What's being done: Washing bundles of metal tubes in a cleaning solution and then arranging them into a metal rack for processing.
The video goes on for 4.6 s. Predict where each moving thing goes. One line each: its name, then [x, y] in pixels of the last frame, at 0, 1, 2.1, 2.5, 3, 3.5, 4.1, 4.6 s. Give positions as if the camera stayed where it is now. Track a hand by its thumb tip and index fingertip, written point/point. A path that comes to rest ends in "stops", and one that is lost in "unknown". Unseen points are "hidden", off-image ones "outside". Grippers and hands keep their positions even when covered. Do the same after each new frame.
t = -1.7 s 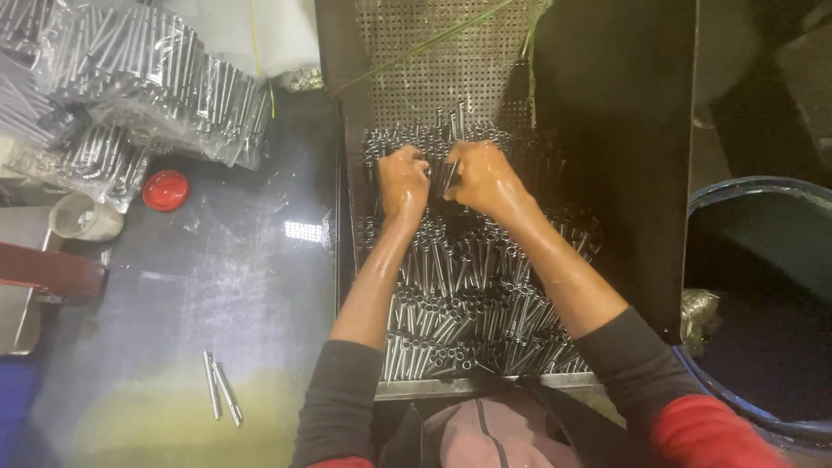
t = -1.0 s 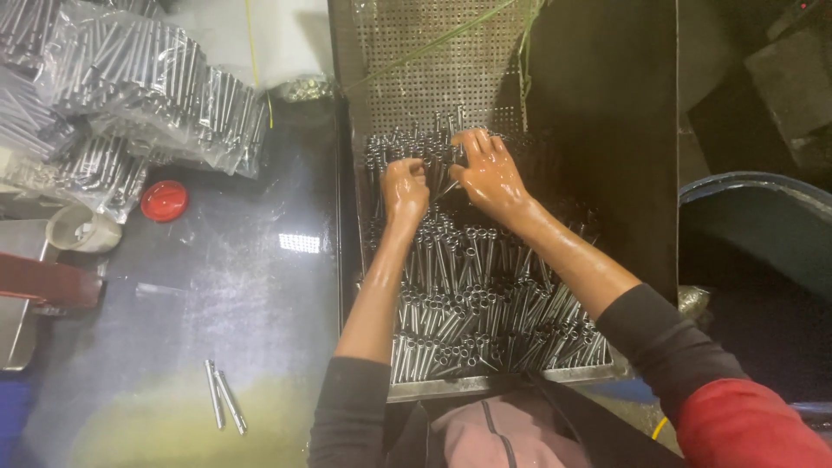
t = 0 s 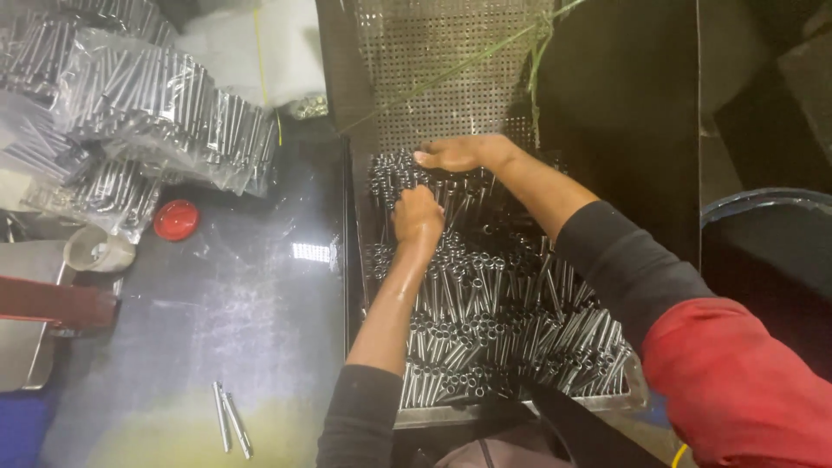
bunch of shiny metal tubes: [445, 185] [471, 184] [476, 190] [475, 183] [478, 176] [452, 183] [448, 184] [475, 184]
left hand: [443, 217]/[435, 213] [468, 195]/[461, 206] [481, 210]/[468, 182] [463, 208]/[476, 163] [485, 189]/[468, 172] [457, 205]/[447, 157] [451, 209]/[419, 163] [485, 203]/[461, 137]
right hand: [407, 150]/[425, 143] [517, 229]/[531, 210] [474, 207]/[482, 198] [477, 200]/[483, 201] [486, 172]/[490, 138] [448, 199]/[456, 148] [459, 159]/[463, 154] [537, 82]/[530, 97]

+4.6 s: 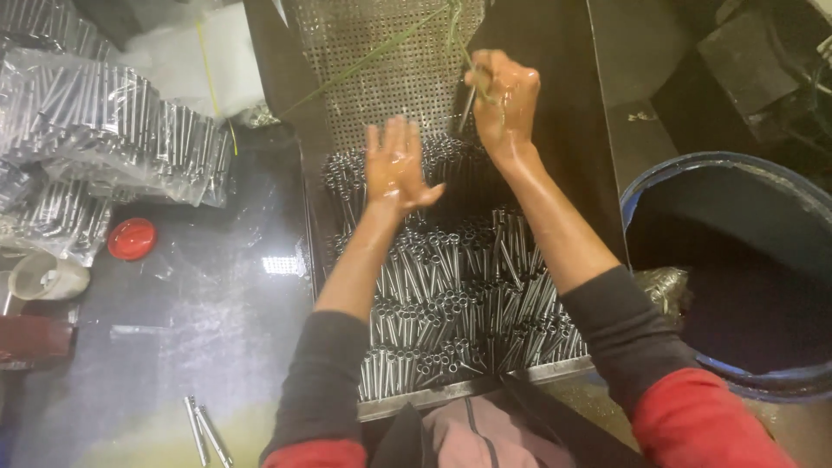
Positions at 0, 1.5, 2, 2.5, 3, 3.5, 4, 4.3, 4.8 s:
bunch of shiny metal tubes: [432, 169] [469, 155] [458, 151] [418, 171] [404, 176] [401, 174] [413, 171] stops
left hand: [444, 186]/[413, 124] [456, 180]/[455, 148] [457, 180]/[452, 141] [414, 151]/[398, 154] [399, 143]/[384, 160] [390, 136]/[367, 157] [390, 141]/[371, 144] [393, 194]/[398, 179] [396, 193]/[397, 180]
right hand: [473, 56]/[469, 72] [473, 167]/[486, 149] [458, 174]/[457, 141] [396, 131]/[399, 141] [389, 139]/[406, 170] [421, 164]/[424, 156] [409, 209]/[430, 200] [407, 208]/[427, 203] [420, 205]/[432, 193]

